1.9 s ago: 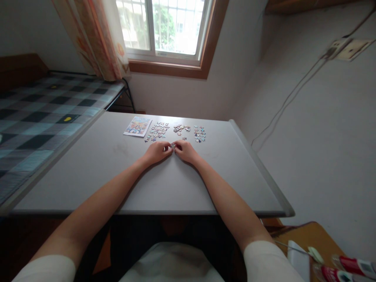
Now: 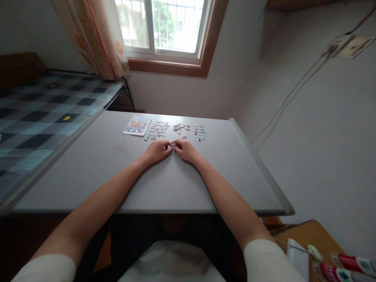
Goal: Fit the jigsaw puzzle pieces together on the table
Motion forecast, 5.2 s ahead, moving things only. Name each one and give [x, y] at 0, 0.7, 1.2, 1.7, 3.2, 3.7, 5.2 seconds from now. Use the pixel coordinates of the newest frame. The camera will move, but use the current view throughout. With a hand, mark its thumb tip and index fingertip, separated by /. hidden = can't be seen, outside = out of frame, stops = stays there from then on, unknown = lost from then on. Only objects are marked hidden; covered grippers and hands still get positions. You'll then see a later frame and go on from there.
left hand: [172, 149]/[170, 151] [172, 149]/[168, 151] [171, 148]/[168, 152] [170, 148]/[170, 150] [175, 151]/[167, 146] [177, 151]/[175, 143] [159, 138]/[159, 138]
right hand: [175, 147]/[170, 146] [175, 147]/[171, 146] [175, 147]/[170, 146] [173, 146]/[170, 143] [180, 142]/[180, 140] stops

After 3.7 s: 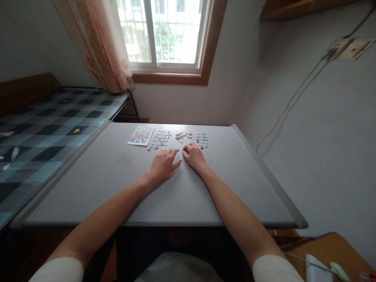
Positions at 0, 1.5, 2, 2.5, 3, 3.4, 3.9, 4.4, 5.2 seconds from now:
small jigsaw piece: [186, 150] [185, 150] [182, 151] [177, 154] stops
left hand: [180, 160]/[177, 152] [161, 148]/[162, 147] [174, 157]/[175, 154] [176, 158]/[175, 155] [174, 156]/[174, 154] [175, 157]/[174, 156] stops
right hand: [184, 151]/[182, 150] [183, 152]/[182, 151] [181, 151]/[181, 150] [177, 153]/[175, 153] stops

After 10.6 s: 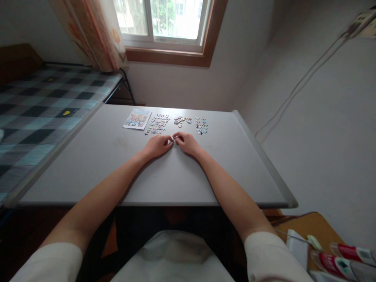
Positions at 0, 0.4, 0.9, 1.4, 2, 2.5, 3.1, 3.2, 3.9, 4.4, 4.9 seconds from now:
left hand: [173, 143]/[172, 143] [173, 143]/[172, 143] [173, 143]/[172, 144] [173, 143]/[172, 144] [173, 143]/[172, 144] [172, 141]/[173, 140] [173, 141]/[172, 140] [172, 140]/[171, 140] [166, 134]/[167, 135] [168, 136]/[167, 137] [173, 142]/[175, 144]
right hand: [176, 139]/[172, 138] [176, 139]/[172, 139] [176, 139]/[172, 138] [176, 139]/[172, 139] [177, 139]/[172, 139] [177, 135]/[174, 136] [174, 138]/[172, 139] [174, 138]/[172, 139] [174, 136]/[176, 127] [180, 133]/[176, 130] [180, 135]/[181, 134]

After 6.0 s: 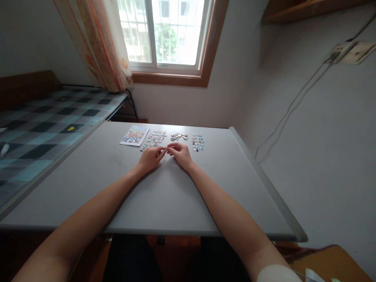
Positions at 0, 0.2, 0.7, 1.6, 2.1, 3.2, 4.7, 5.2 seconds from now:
left hand: [166, 151]/[166, 152] [166, 150]/[165, 153] [165, 153]/[163, 157] [164, 154]/[162, 159] [164, 156]/[164, 158] [164, 156]/[166, 157] [165, 157]/[165, 160] [165, 157]/[164, 160]
right hand: [167, 148]/[167, 147] [169, 150]/[167, 147] [168, 152]/[166, 153] [168, 154]/[166, 154] [169, 154]/[167, 154] [169, 152]/[168, 153] [170, 155]/[166, 153] [171, 155]/[167, 154]

